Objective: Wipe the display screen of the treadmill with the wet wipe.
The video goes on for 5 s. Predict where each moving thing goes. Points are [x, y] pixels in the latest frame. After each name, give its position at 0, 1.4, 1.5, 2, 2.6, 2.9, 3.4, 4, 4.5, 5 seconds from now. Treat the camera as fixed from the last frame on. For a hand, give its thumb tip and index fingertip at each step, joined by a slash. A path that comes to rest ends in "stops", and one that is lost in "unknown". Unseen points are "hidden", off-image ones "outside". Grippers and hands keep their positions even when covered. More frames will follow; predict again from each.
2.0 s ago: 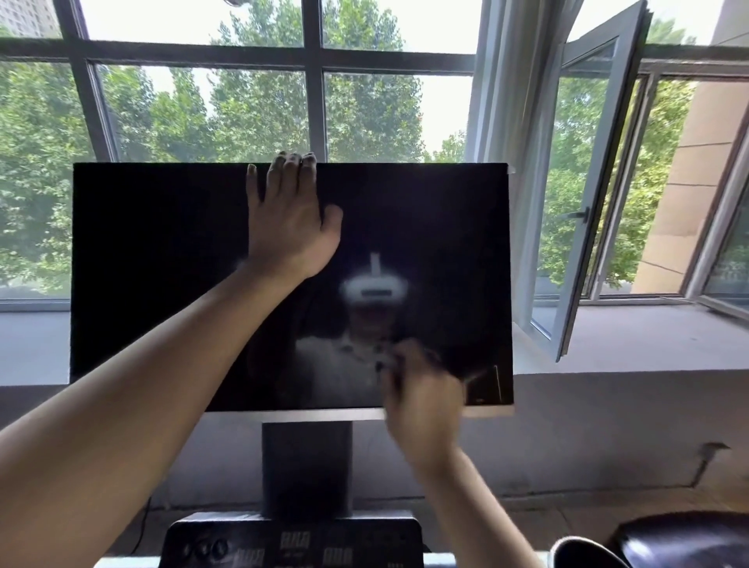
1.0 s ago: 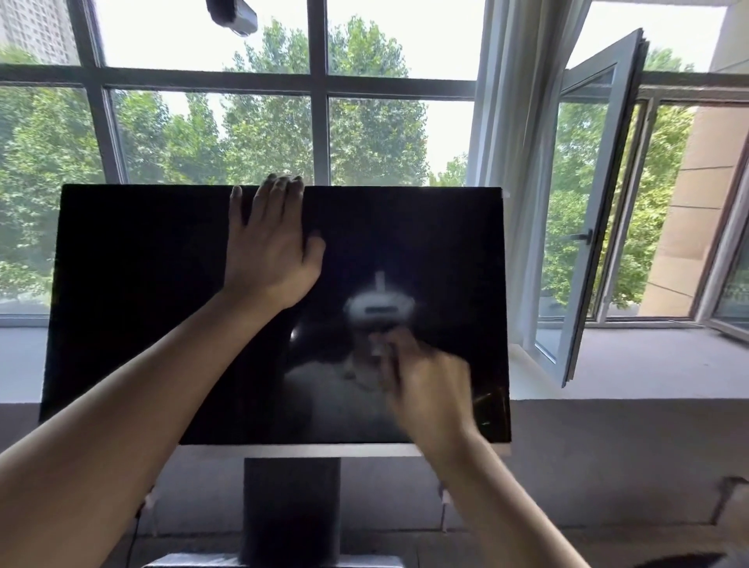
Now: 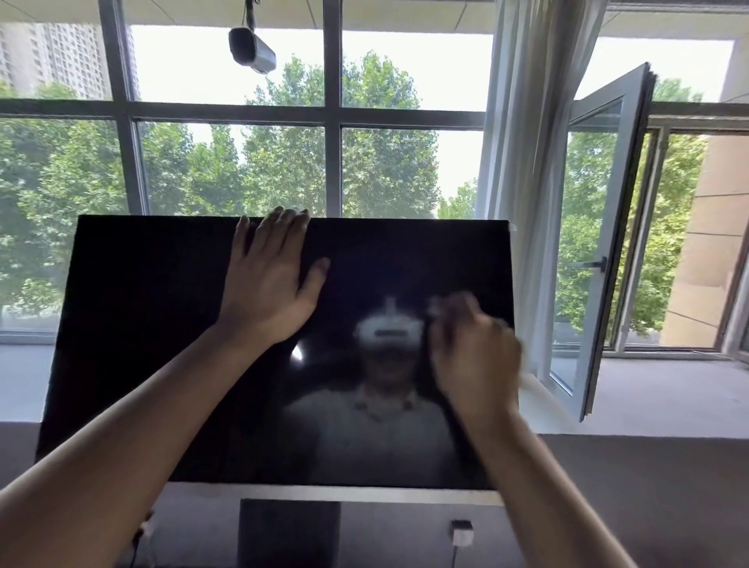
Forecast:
crumpled white wet wipe: [438, 308] [449, 230] [385, 255] [326, 248] [497, 232] [485, 293] [495, 432] [487, 431] [473, 387] [509, 473]
left hand: [321, 257]/[299, 214] [319, 255]/[302, 217] [318, 256]/[301, 218] [317, 254]/[302, 218] [331, 245]/[304, 216] [396, 256]/[373, 215] [397, 266]/[369, 220] [380, 495]/[339, 453] [338, 511]/[318, 507] [342, 512]/[320, 509]
right hand: [441, 315]/[445, 312] [452, 232]/[454, 234] [384, 281]/[386, 268] [347, 275]/[343, 251] [500, 232]/[503, 234] [493, 294]/[488, 295] [517, 439]/[502, 440] [496, 441]/[490, 431] [480, 391]/[480, 381] [515, 479]/[515, 472]

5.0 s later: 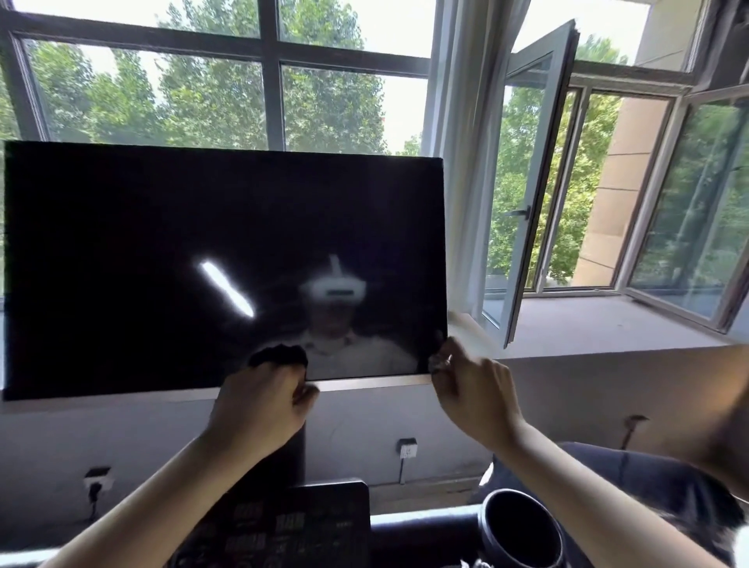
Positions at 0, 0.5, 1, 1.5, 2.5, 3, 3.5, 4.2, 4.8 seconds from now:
crumpled white wet wipe: [440, 361] [450, 293] [448, 201] [410, 157] [150, 145] [12, 156] [9, 150] [8, 261] [48, 408]
left hand: [310, 404]/[292, 397] [373, 272]/[356, 267] [384, 195]/[359, 157] [322, 190]/[301, 144] [54, 228]/[25, 179] [31, 269]/[11, 224] outside/[25, 297] outside/[7, 329] outside/[29, 382]
right hand: [444, 363]/[445, 360] [445, 286]/[453, 305] [444, 189]/[444, 212] [420, 169]/[413, 167] [159, 168]/[152, 164] [34, 177]/[36, 169] [19, 172]/[21, 149] [13, 280]/[14, 245] [56, 406]/[58, 404]

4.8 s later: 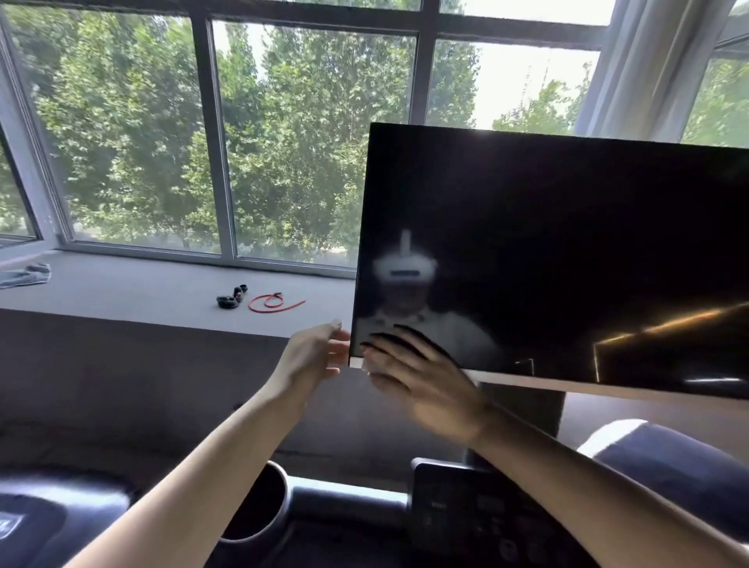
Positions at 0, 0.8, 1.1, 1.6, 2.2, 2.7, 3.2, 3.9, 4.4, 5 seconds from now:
crumpled white wet wipe: [372, 369] [424, 364] [376, 364] [468, 375] [708, 406] [645, 398] [699, 402] [462, 422] [483, 433] [556, 395]
left hand: [338, 322]/[354, 343] [348, 334]/[368, 344] [361, 340]/[376, 351] [399, 371]/[407, 380] [470, 368]/[478, 369] [496, 369]/[506, 369] [493, 375]/[496, 377] [434, 391]/[442, 393] [453, 424]/[456, 427] [480, 442]/[474, 415]
right hand: [384, 369]/[374, 366] [434, 368]/[430, 369] [396, 371]/[386, 368] [483, 385]/[470, 379] [718, 412]/[725, 411] [658, 413]/[651, 401] [714, 412]/[717, 406] [482, 440]/[468, 428] [496, 437]/[483, 434] [546, 396]/[541, 398]

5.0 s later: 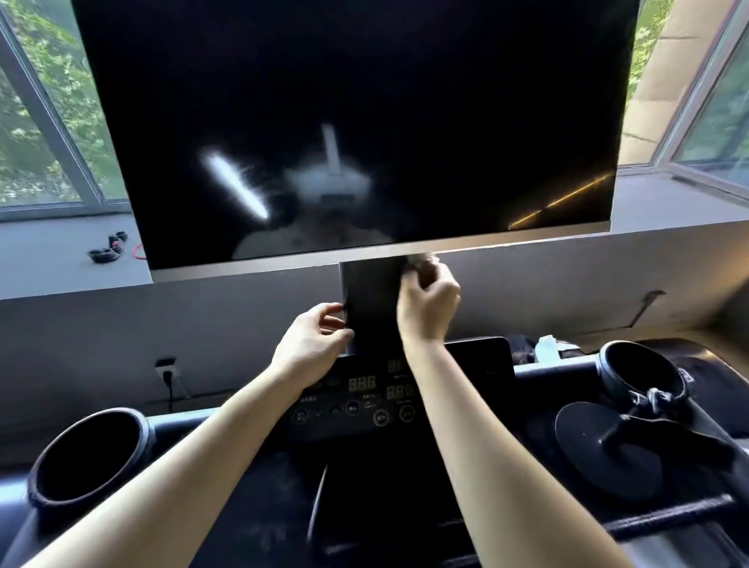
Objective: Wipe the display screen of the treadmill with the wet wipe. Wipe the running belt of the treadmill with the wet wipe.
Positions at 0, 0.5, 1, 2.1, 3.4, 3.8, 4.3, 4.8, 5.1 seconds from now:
crumpled white wet wipe: [418, 265] [405, 296] [408, 301] [345, 316] outside outside outside outside [404, 547]
left hand: [352, 330]/[346, 306] [347, 335]/[348, 311] [351, 341]/[351, 312] [331, 344]/[337, 342] outside outside outside outside outside
right hand: [408, 268]/[406, 272] [400, 301]/[405, 296] [405, 308]/[406, 306] [349, 312]/[361, 321] outside outside outside outside [405, 545]/[406, 551]

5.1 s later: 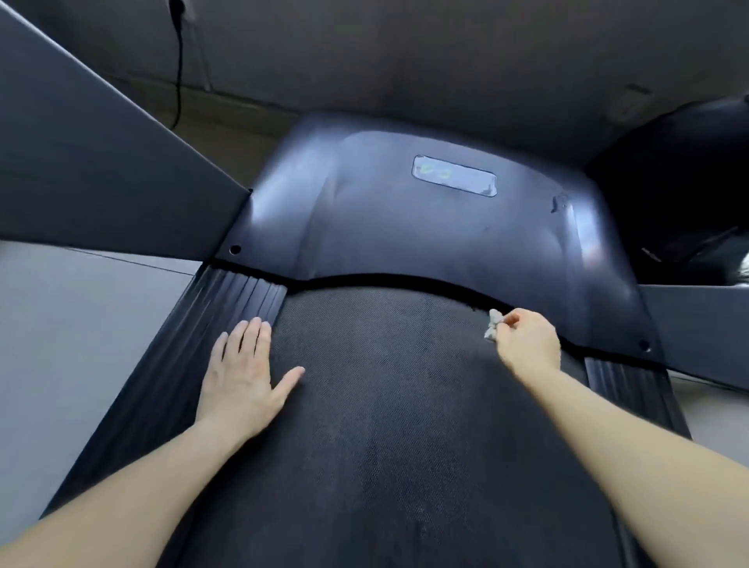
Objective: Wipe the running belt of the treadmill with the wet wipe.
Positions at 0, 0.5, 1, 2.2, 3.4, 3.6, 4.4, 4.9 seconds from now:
crumpled white wet wipe: [494, 324] [416, 284] [495, 309] [432, 317] [283, 311] [379, 320] [302, 316] [559, 403]
left hand: [299, 364]/[261, 327] [310, 368]/[265, 328] [304, 367]/[261, 327] [299, 369]/[262, 327] [289, 372]/[264, 328] [288, 373]/[262, 329] [272, 369]/[263, 327] [276, 372]/[264, 329]
right hand: [499, 322]/[497, 333] [410, 307]/[415, 301] [475, 333]/[490, 326] [439, 325]/[445, 326] [288, 326]/[289, 315] [390, 340]/[383, 335] [303, 353]/[306, 325] [569, 426]/[562, 414]

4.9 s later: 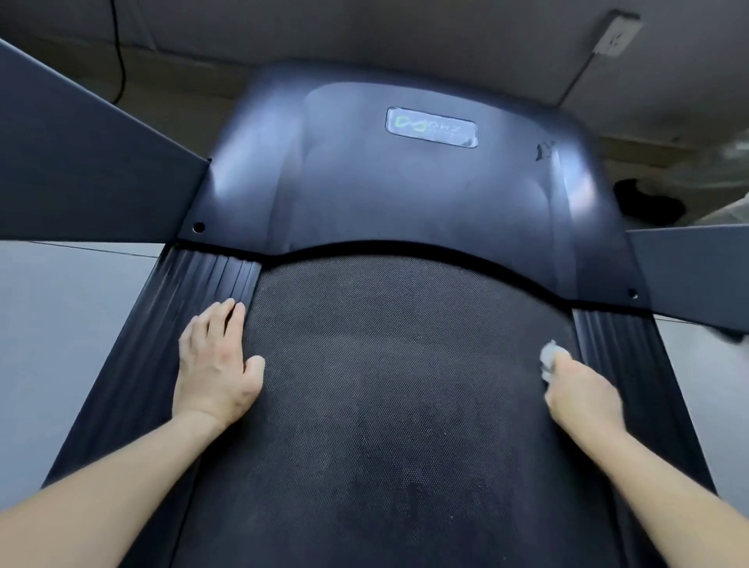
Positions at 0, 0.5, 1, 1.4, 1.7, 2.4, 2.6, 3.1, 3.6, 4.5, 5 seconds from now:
crumpled white wet wipe: [550, 358] [384, 315] [379, 334] [570, 389] [318, 351] [575, 417] [459, 352] [313, 357] [552, 421] [524, 456] [377, 404]
left hand: [255, 358]/[236, 313] [266, 418]/[202, 355] [271, 434]/[202, 349] stops
right hand: [561, 380]/[553, 369] [393, 347]/[386, 326] [398, 361]/[383, 327] [565, 416]/[569, 392] [323, 379]/[325, 346] [582, 436]/[578, 414] [458, 375]/[461, 375] [322, 367]/[312, 346] [559, 445]/[556, 431] [527, 458]/[534, 459] [378, 430]/[369, 425]

